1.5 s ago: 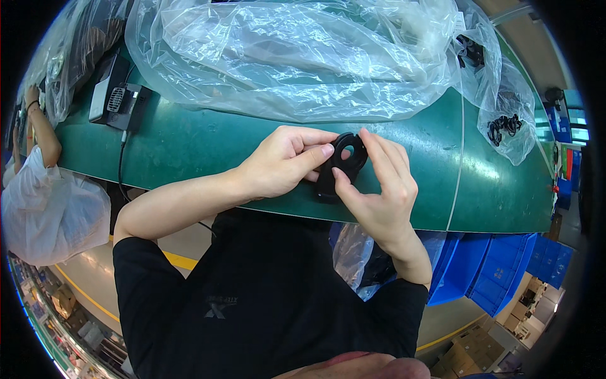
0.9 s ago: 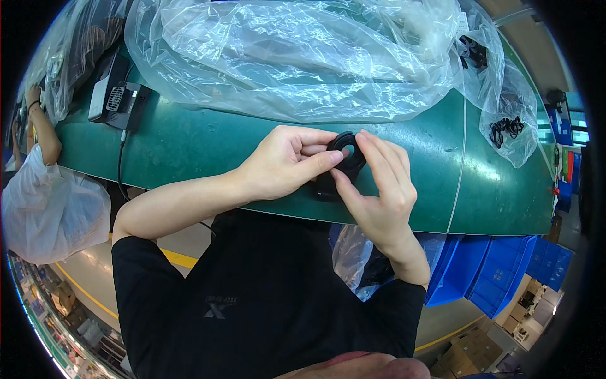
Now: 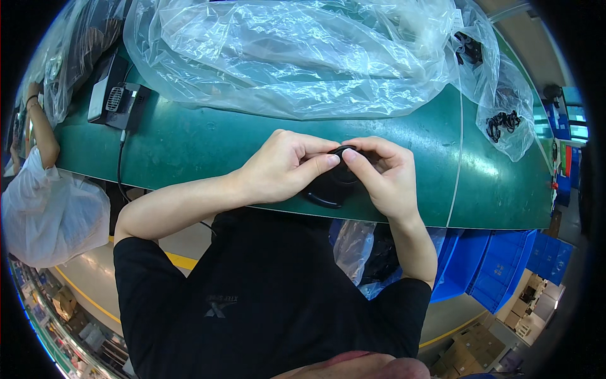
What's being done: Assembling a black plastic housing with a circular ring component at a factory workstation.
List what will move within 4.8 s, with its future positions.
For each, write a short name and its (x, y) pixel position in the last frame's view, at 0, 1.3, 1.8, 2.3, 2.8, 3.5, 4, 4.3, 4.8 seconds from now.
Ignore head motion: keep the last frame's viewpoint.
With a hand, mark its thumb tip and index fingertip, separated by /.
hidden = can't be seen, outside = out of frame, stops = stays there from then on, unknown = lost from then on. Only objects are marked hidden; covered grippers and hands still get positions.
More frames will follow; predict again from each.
black plastic housing with round hole: (334, 179) (332, 182) (334, 162) (334, 160) (335, 159) (330, 173) (329, 181) (329, 182) (335, 175)
black split ring: (346, 164) (342, 166) (341, 146) (352, 144) (346, 141) (340, 156) (340, 165) (340, 166) (345, 159)
left hand: (331, 160)/(339, 153) (327, 158)/(333, 150) (330, 138)/(338, 134) (325, 137)/(338, 131) (324, 136)/(340, 132) (327, 150)/(334, 146) (328, 158)/(332, 153) (326, 159)/(331, 154) (333, 151)/(342, 136)
right hand: (347, 155)/(343, 146) (343, 155)/(339, 143) (339, 167)/(361, 131) (346, 159)/(373, 119) (342, 160)/(364, 123) (347, 152)/(356, 127) (341, 155)/(338, 145) (339, 157)/(336, 148) (348, 143)/(345, 136)

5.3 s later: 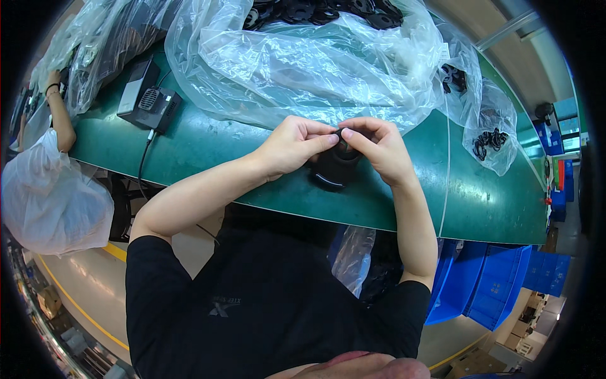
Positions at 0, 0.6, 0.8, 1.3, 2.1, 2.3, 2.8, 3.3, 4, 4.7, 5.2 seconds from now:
black plastic housing with round hole: (337, 161) (332, 153) (335, 157) (338, 152) (338, 166) (334, 167) (336, 157) (339, 155) (335, 157) (331, 173) (329, 178)
black split ring: (346, 146) (341, 137) (344, 141) (345, 138) (347, 152) (344, 153) (343, 140) (346, 137) (341, 140) (339, 159) (338, 164)
left hand: (333, 139)/(342, 136) (333, 128)/(337, 126) (336, 132)/(339, 129) (332, 133)/(338, 128) (334, 150)/(337, 141) (332, 151)/(335, 144) (332, 139)/(337, 138) (332, 140)/(340, 135) (333, 140)/(339, 135) (329, 153)/(335, 151) (329, 154)/(335, 155)
right hand: (344, 133)/(340, 128) (346, 125)/(340, 119) (347, 126)/(342, 120) (364, 124)/(357, 117) (346, 142)/(342, 133) (343, 144)/(340, 136) (346, 143)/(357, 118) (345, 151)/(361, 117) (340, 152)/(353, 118) (340, 149)/(339, 145) (337, 150)/(337, 150)

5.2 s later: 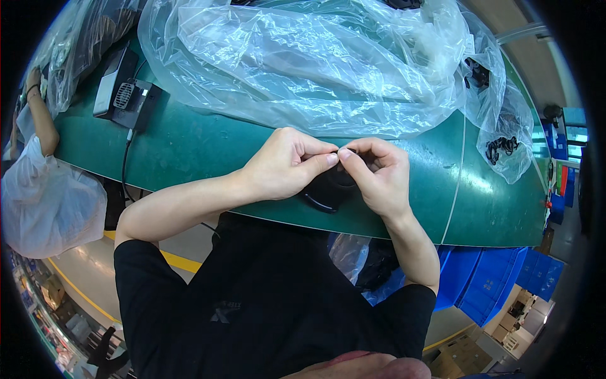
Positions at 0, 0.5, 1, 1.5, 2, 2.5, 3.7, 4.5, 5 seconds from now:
black plastic housing with round hole: (331, 183) (337, 163) (339, 160) (335, 162) (332, 164) (333, 181) (335, 161) stops
black split ring: (342, 168) (347, 146) (352, 143) (347, 145) (345, 148) (343, 166) (346, 145) stops
left hand: (332, 156)/(339, 155) (332, 144)/(340, 137) (331, 140)/(343, 134) (337, 145)/(345, 135) (334, 144)/(342, 137) (333, 157)/(341, 155) (332, 144)/(342, 133) (333, 143)/(347, 131) (339, 151)/(350, 136)
right hand: (342, 152)/(341, 150) (354, 148)/(371, 118) (348, 160)/(368, 119) (345, 161)/(362, 123) (342, 161)/(360, 126) (347, 153)/(344, 147) (344, 163)/(364, 121) (351, 162)/(374, 123) (349, 163)/(368, 129)

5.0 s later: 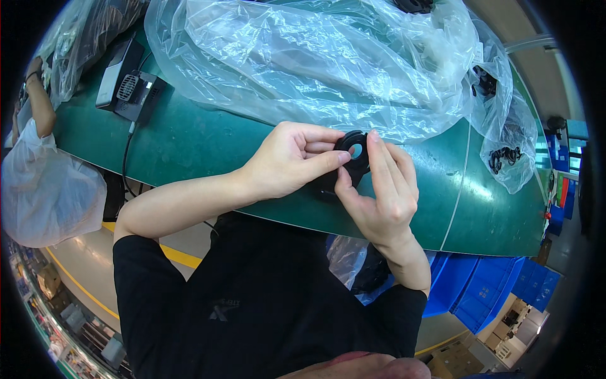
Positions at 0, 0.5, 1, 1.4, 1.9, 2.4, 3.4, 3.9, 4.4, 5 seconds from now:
black plastic housing with round hole: (342, 168) (337, 170) (340, 183) (337, 186) (335, 189) (341, 167) (342, 165) (345, 162) (344, 165) (339, 170)
black split ring: (355, 152) (349, 154) (351, 170) (349, 171) (346, 174) (351, 151) (356, 151) (369, 152) (361, 151) (349, 154)
left hand: (345, 155)/(356, 139) (341, 150)/(348, 145) (338, 163)/(343, 154) (340, 158)/(349, 158) (338, 162)/(345, 161) (338, 144)/(346, 140) (341, 152)/(352, 140) (338, 142)/(351, 136) (336, 146)/(351, 138) (337, 152)/(349, 144)
right hand: (354, 167)/(375, 133) (350, 167)/(367, 135) (355, 160)/(354, 151) (350, 158)/(349, 154) (349, 160)/(348, 155) (351, 163)/(372, 128) (352, 168)/(370, 133) (364, 166)/(387, 130) (353, 167)/(380, 129) (347, 169)/(367, 138)

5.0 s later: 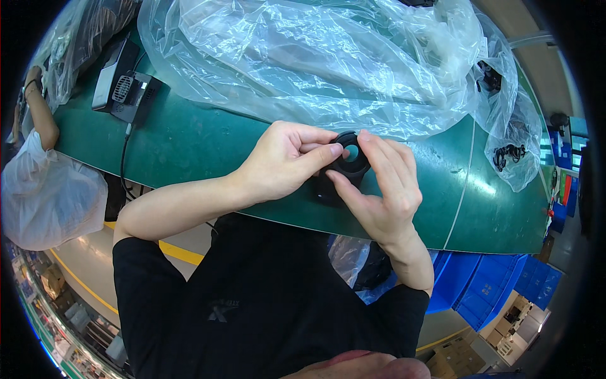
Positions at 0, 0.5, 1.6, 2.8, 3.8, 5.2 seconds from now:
black plastic housing with round hole: (340, 169) (337, 189) (331, 185) (344, 164) (340, 157) (336, 168)
black split ring: (350, 153) (348, 174) (345, 166) (355, 144) (354, 138) (421, 169)
left hand: (338, 150)/(350, 142) (338, 167)/(346, 162) (340, 152)/(344, 151) (338, 143)/(341, 134) (341, 136)/(347, 128) (335, 148)/(342, 141)
right hand: (349, 168)/(369, 136) (348, 163)/(350, 157) (346, 145)/(343, 145) (354, 156)/(378, 120) (370, 156)/(379, 118) (506, 149)/(509, 148)

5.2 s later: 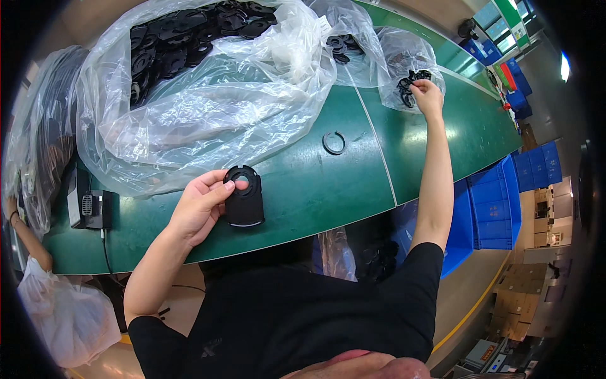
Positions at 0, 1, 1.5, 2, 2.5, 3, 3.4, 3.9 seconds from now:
black plastic housing with round hole: (243, 196) (244, 193) (246, 195) (252, 199) (255, 199) (258, 200) (257, 200) (257, 221)
black split ring: (410, 86) (343, 156) (332, 178) (334, 176) (313, 180) (255, 186) (255, 186) (261, 205)
left hand: (232, 182)/(239, 174) (230, 178)/(239, 170) (232, 180)/(242, 173) (239, 187)/(249, 177) (242, 189)/(254, 179) (243, 193)/(260, 180) (245, 194)/(259, 179) (250, 202)/(262, 196)
right hand: (410, 86)/(413, 84) (354, 163)/(352, 157) (336, 192)/(343, 174) (329, 184)/(345, 148) (311, 195)/(324, 152) (260, 202)/(261, 166) (259, 201)/(260, 169) (259, 195)/(256, 183)

